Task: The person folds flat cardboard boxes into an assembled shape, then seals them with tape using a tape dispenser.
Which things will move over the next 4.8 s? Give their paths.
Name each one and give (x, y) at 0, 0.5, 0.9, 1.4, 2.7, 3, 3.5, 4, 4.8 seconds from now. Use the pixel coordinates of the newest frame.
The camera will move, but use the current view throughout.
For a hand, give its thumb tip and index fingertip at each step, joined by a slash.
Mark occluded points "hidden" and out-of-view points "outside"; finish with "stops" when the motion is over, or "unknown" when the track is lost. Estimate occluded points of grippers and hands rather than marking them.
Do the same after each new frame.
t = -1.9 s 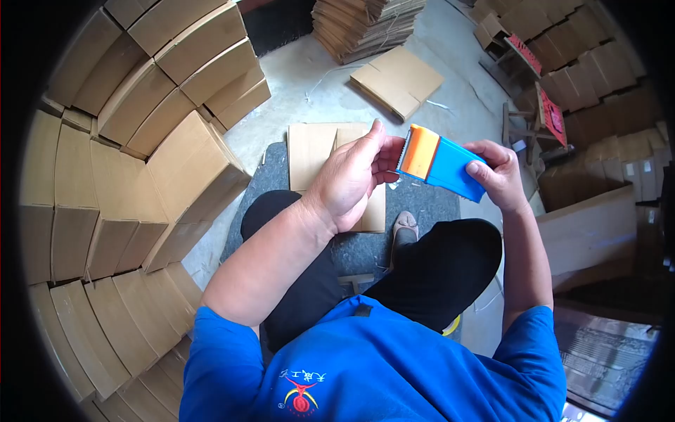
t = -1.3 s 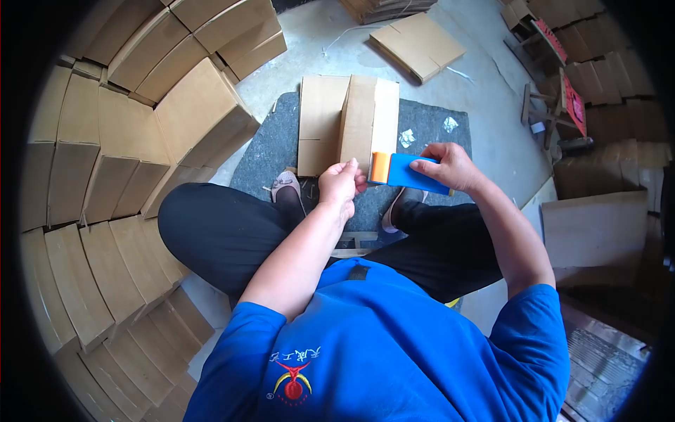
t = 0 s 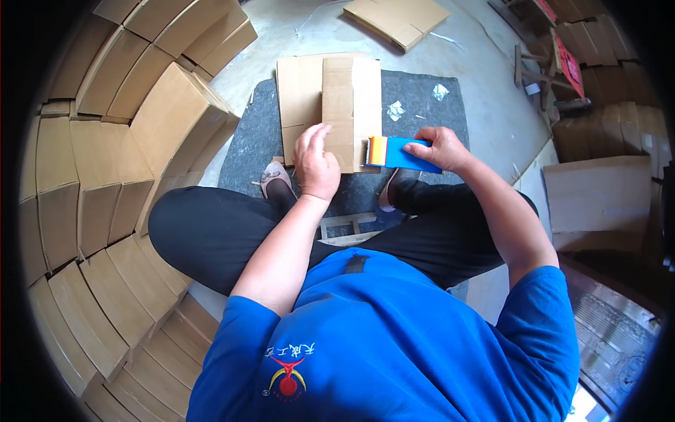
blue and orange tape dispenser: (404, 153) (427, 147) (408, 149) (406, 180) (456, 104) (451, 108) (441, 111) (444, 115) (419, 110)
brown cardboard box: (348, 114) (356, 106) (356, 105) (357, 102) (357, 102) (356, 103) (350, 105) stops
left hand: (323, 152)/(326, 126) (374, 171)/(361, 131) (372, 169)/(362, 132) (380, 167)/(362, 126) (279, 118)/(267, 108) (332, 133)/(296, 109) (350, 160)/(347, 160) (367, 164)/(369, 153) (348, 95)/(381, 105)
right hand: (406, 148)/(416, 144) (430, 140)/(442, 139) (407, 144)/(423, 143) (379, 189)/(377, 180) (453, 95)/(465, 93) (429, 101)/(428, 70) (423, 104)/(414, 77) (431, 110)/(429, 89) (431, 106)/(424, 97)

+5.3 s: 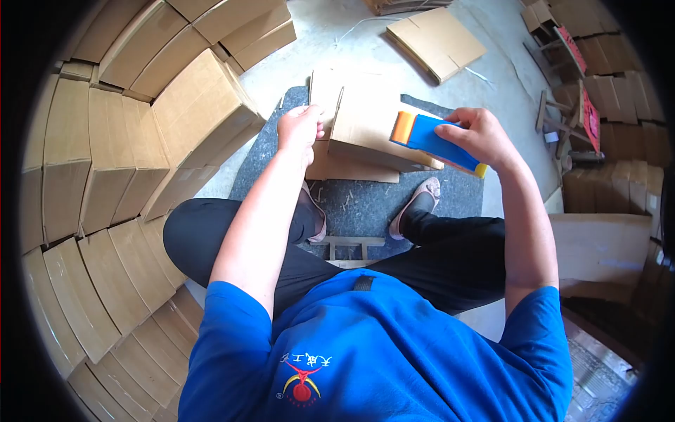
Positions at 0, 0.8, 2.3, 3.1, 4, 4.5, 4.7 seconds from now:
blue and orange tape dispenser: (438, 140) (397, 121) (412, 125) (472, 158) (485, 168) (481, 174) (472, 174)
brown cardboard box: (380, 132) (380, 132) (385, 138) (398, 133) (404, 127) (420, 129) (425, 131)
left hand: (322, 103)/(321, 111) (314, 105)/(313, 112) (353, 103)/(325, 99) (365, 100)/(352, 79) (442, 167)/(444, 124) (434, 173)/(444, 126) (431, 173)/(445, 126)
right hand: (438, 127)/(446, 123) (390, 111)/(406, 106) (400, 109)/(420, 116) (480, 154)/(481, 160) (493, 165)/(489, 170) (456, 164)/(457, 166) (449, 161)/(453, 143)

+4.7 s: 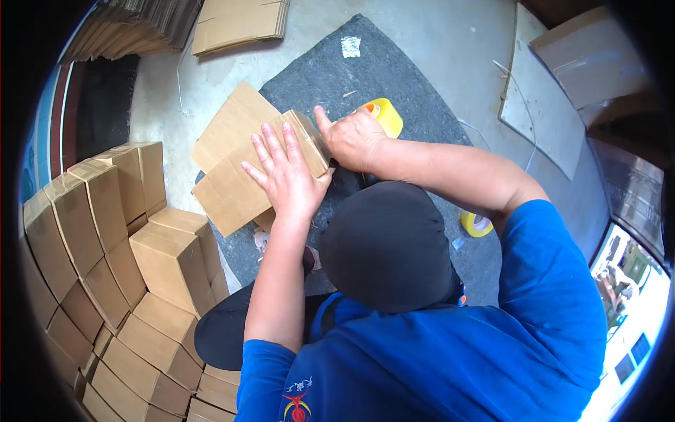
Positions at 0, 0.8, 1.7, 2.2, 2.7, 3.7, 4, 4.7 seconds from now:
blue and orange tape dispenser: (376, 120) (355, 164) (152, 289) (168, 276) (218, 288) (253, 254) (273, 233) (290, 212)
brown cardboard box: (260, 173) (259, 169) (159, 338) (158, 290) (150, 289) stops
brown cardboard box: (235, 122) (235, 122) (235, 122) (235, 122) (235, 122) (276, 139) (276, 132) (270, 159)
left hand: (327, 171)/(284, 124) (215, 209)/(189, 212) (205, 364)/(172, 355) (184, 308)/(164, 317) (170, 297)/(149, 283) (294, 196)/(285, 215) (280, 189)/(278, 189) (311, 257)/(282, 236)
right hand: (331, 141)/(321, 112) (351, 170)/(351, 143) (139, 293)/(139, 277) (153, 279)/(158, 261) (200, 291)/(203, 262) (255, 260)/(247, 212) (261, 229)/(263, 188) (250, 227)/(276, 189)

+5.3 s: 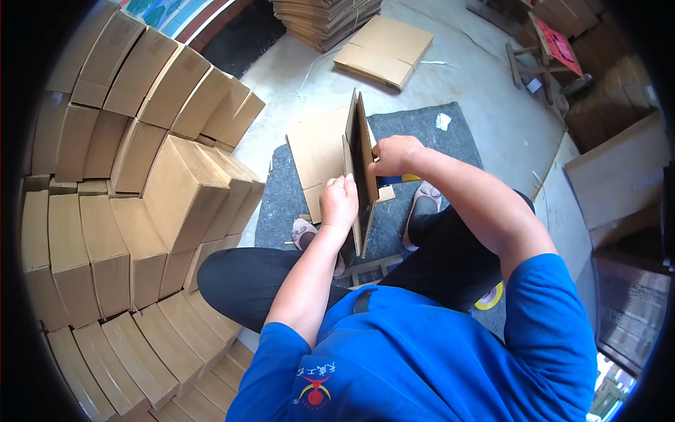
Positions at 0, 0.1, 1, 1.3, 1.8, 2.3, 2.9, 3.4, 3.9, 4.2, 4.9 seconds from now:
blue and orange tape dispenser: (392, 178) (398, 183) (399, 204) (398, 206) (401, 206) (400, 206) (409, 180) (419, 198) stops
brown cardboard box: (360, 169) (353, 171) (346, 167) (344, 163) (349, 169) (346, 167) (336, 172) (343, 178) (343, 179) stops
left hand: (349, 175)/(348, 183) (330, 169)/(330, 178) (367, 215)/(355, 204) (367, 196)/(361, 193) (353, 138)/(352, 114) (331, 147)/(325, 122) (346, 170)/(321, 157) (347, 156)/(323, 148) (344, 152)/(322, 130) (346, 155)/(326, 132) (370, 226)/(348, 182)
right hand: (375, 170)/(381, 161) (382, 174)/(388, 167) (376, 192)/(386, 188) (378, 191)/(385, 188) (374, 188)/(388, 188) (372, 190)/(382, 165) (354, 202)/(355, 164) (376, 229)/(371, 180) (378, 224)/(369, 182) (375, 228)/(369, 181) (381, 231)/(369, 184)

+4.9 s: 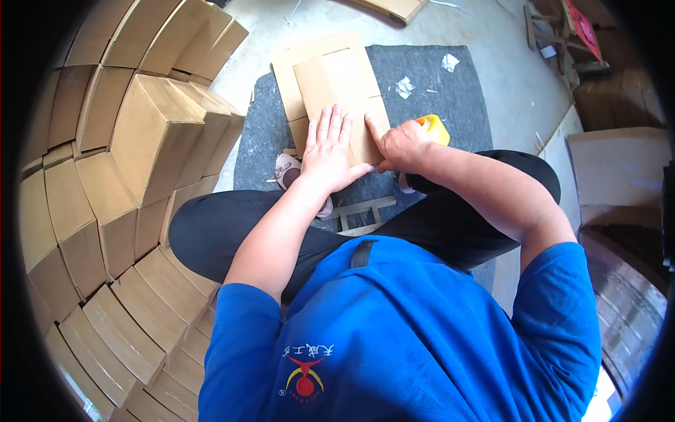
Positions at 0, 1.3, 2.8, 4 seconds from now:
blue and orange tape dispenser: (427, 133) (371, 19) (355, 21) (369, 47)
brown cardboard box: (337, 114) (334, 90) stops
left hand: (369, 165)/(346, 112) (332, 108)/(342, 105) (297, 9)/(321, 18) (304, 89)/(303, 85)
right hand: (382, 172)/(371, 116) (378, 26)/(388, 10) (371, 15)/(372, 4) (375, 41)/(378, 38)

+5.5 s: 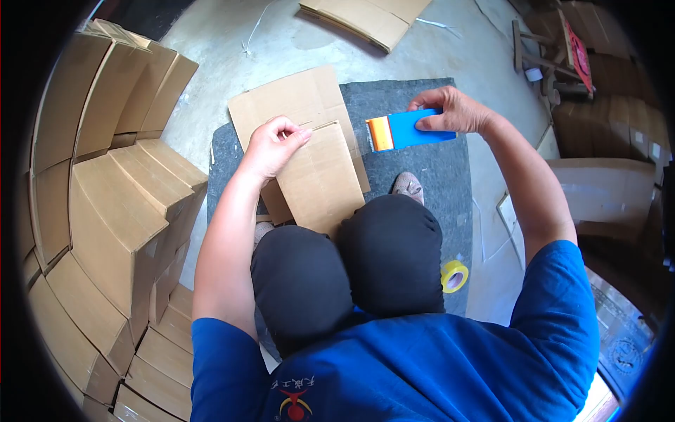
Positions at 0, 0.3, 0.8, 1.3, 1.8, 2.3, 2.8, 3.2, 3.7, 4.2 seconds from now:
blue and orange tape dispenser: (409, 130) (404, 129) (382, 140) (377, 138) (454, 284) (405, 345) (415, 260) (402, 258) (404, 259) (401, 264)
brown cardboard box: (321, 177) (321, 177) (319, 176) (328, 187) (328, 187) (328, 187) (328, 187) (328, 187) (328, 187) (316, 196)
left hand: (310, 134)/(302, 136) (310, 134)/(302, 136) (270, 125)/(278, 124) (254, 156)/(250, 155) (314, 308)/(381, 268) (329, 325)/(343, 314) (299, 255)/(298, 256) (304, 243)/(309, 239) (290, 252)/(277, 243) (366, 276)/(350, 248)
right hand: (418, 126)/(411, 114) (412, 127)/(404, 113) (366, 147)/(372, 138) (366, 138)/(378, 135) (495, 308)/(495, 251) (427, 363)/(426, 318) (421, 266)/(422, 239) (408, 264)/(408, 236) (410, 264)/(409, 238) (404, 268)/(406, 243)

